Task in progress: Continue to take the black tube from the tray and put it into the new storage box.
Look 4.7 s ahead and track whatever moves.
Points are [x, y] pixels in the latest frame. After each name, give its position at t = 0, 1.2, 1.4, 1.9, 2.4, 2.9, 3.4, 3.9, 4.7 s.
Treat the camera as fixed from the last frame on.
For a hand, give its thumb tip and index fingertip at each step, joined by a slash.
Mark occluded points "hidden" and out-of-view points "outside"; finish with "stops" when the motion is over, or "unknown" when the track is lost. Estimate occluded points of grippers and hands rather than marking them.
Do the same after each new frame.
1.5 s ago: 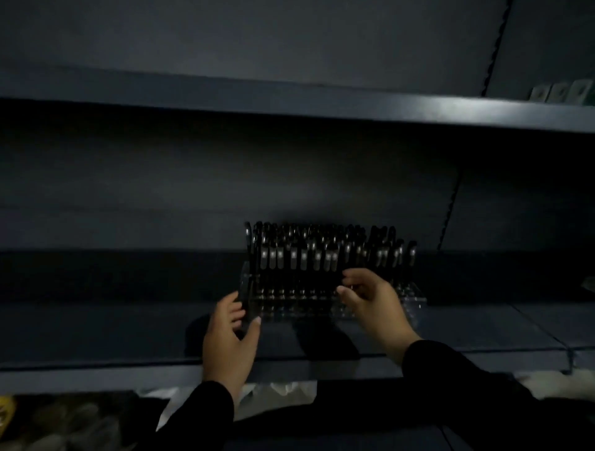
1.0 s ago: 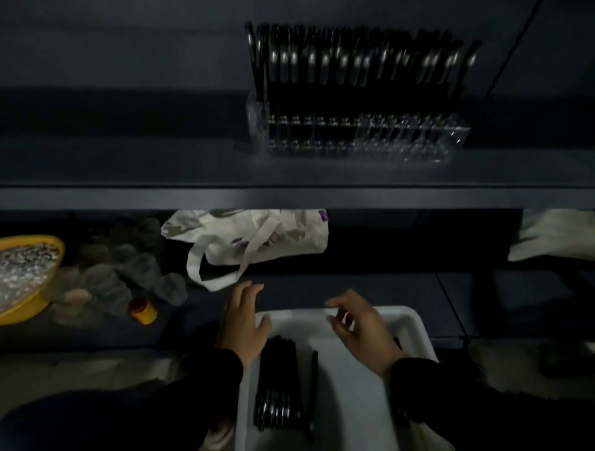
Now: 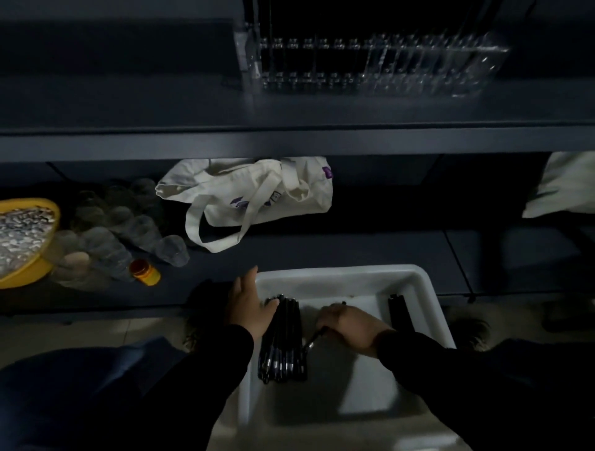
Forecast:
black pen: [324, 328] outside outside hidden hidden hidden hidden hidden hidden
black pen: hidden hidden hidden hidden hidden hidden hidden [288, 336] [333, 217]
left hand: [275, 297]/[253, 263] [279, 69]/[257, 30] [277, 72]/[255, 31] [269, 104]/[253, 62] [265, 302]/[243, 266] [266, 311]/[244, 270] [266, 312]/[245, 270] [266, 312]/[245, 271] [260, 268]/[240, 225]
right hand: [324, 324]/[317, 325] outside outside [398, 26]/[404, 21] [320, 309]/[308, 305] [276, 309]/[273, 308] [283, 307]/[280, 309] [282, 310]/[274, 304] [332, 239]/[332, 238]

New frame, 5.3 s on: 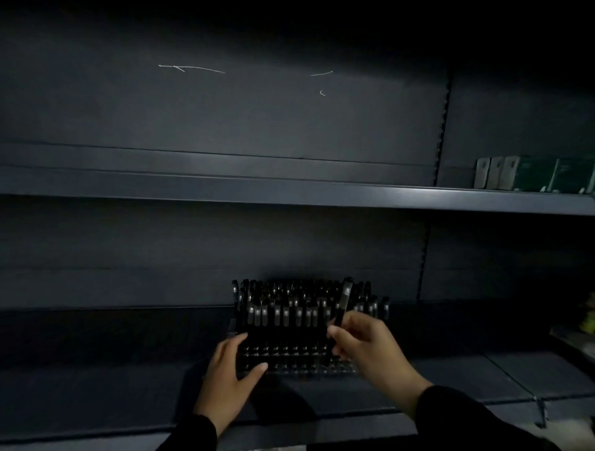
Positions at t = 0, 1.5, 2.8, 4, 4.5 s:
left hand: [263, 363]/[248, 332] [257, 372]/[246, 339] [258, 371]/[244, 338] outside outside
right hand: [329, 328]/[338, 340] [327, 314]/[341, 322] [329, 337]/[345, 348] outside outside

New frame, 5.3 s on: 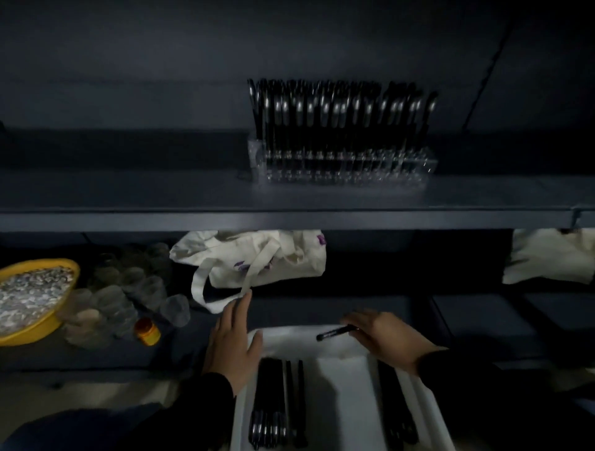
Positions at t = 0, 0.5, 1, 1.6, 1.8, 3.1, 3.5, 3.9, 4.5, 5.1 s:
black pen: [338, 332] [418, 121] [406, 69] [380, 116] hidden hidden hidden hidden hidden hidden
black pen: [301, 402] hidden hidden hidden hidden [303, 387] [322, 376] [348, 288] [438, 78] [406, 90]
left hand: [261, 327]/[247, 288] [260, 181]/[237, 150] [275, 175]/[266, 145] [275, 171]/[264, 142] [277, 172]/[264, 140] [262, 371]/[249, 342] [261, 362]/[239, 330] [275, 292]/[266, 259] [283, 170]/[263, 146] [277, 177]/[266, 150]
right hand: [347, 329]/[335, 318] [412, 128]/[407, 131] [396, 100]/[394, 87] [385, 141]/[379, 141] [377, 144]/[374, 142] [299, 411]/[296, 406] [319, 378]/[311, 382] [357, 295]/[347, 302] [419, 93]/[416, 105] [397, 105]/[396, 81]

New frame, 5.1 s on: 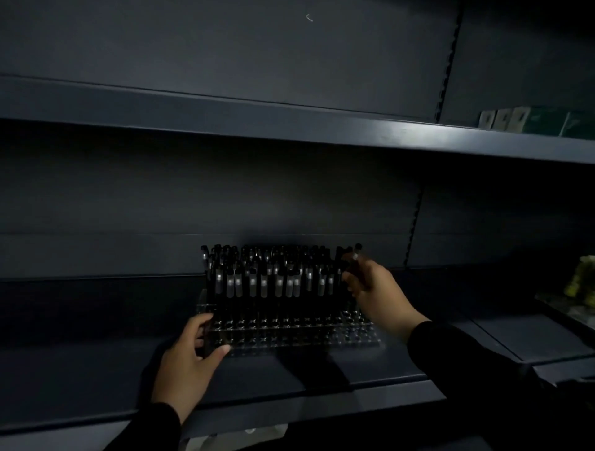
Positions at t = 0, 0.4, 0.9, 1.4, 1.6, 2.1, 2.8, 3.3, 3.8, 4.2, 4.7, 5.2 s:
black pen: [352, 274] [348, 293] [340, 294] hidden hidden hidden hidden hidden hidden hidden hidden hidden
black pen: outside outside outside outside outside outside outside [361, 336] [362, 273] [357, 290] hidden hidden
left hand: [227, 349]/[216, 316] [228, 345]/[216, 314] [228, 345]/[215, 311] outside outside outside outside [194, 387]/[177, 351] [226, 344]/[212, 311] [221, 346]/[214, 315] [219, 354]/[207, 318] outside
right hand: [346, 276]/[342, 252] [339, 293]/[346, 277] [337, 298]/[340, 294] outside outside outside outside [354, 330]/[366, 338] [357, 278]/[362, 285] [350, 291]/[355, 296] [350, 306]/[352, 305] outside

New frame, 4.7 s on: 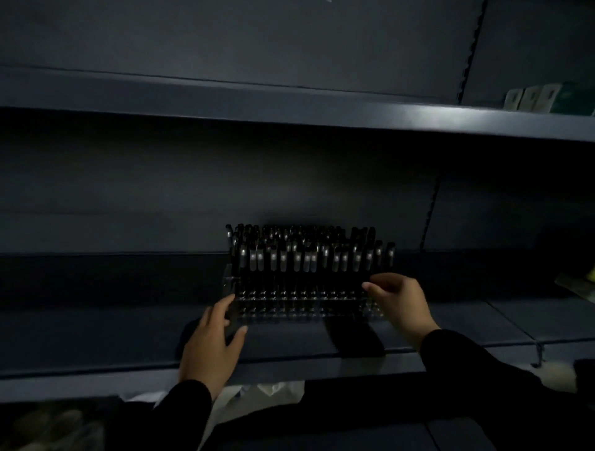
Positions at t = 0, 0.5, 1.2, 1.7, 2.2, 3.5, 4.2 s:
black pen: hidden hidden outside outside outside [389, 246] [378, 252]
left hand: [243, 321]/[232, 289] outside outside outside outside [253, 315]/[243, 294] [252, 313]/[238, 287]
right hand: [363, 283]/[365, 282] outside outside outside outside [379, 254]/[374, 254] [378, 269]/[373, 254]

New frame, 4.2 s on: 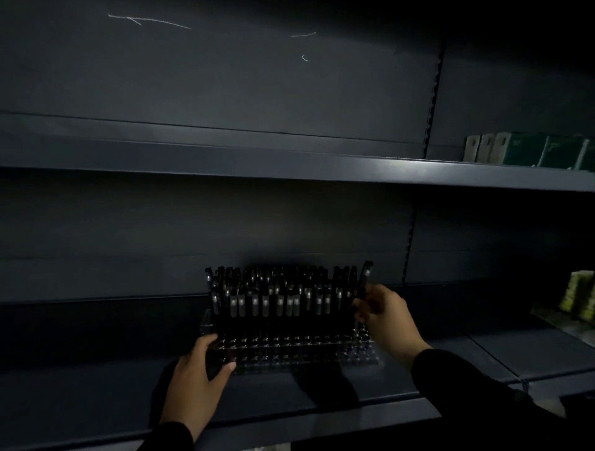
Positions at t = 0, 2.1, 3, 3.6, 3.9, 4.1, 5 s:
black pen: outside outside outside [365, 431] [397, 302] [395, 294] [378, 312]
left hand: [233, 363]/[217, 335] outside outside outside/[185, 425] [225, 386]/[195, 346] [231, 367]/[208, 330] [229, 362]/[211, 325]
right hand: [362, 310]/[356, 294] outside outside [359, 378]/[364, 370] [395, 286]/[398, 286] [392, 283]/[396, 285] [374, 309]/[380, 306]

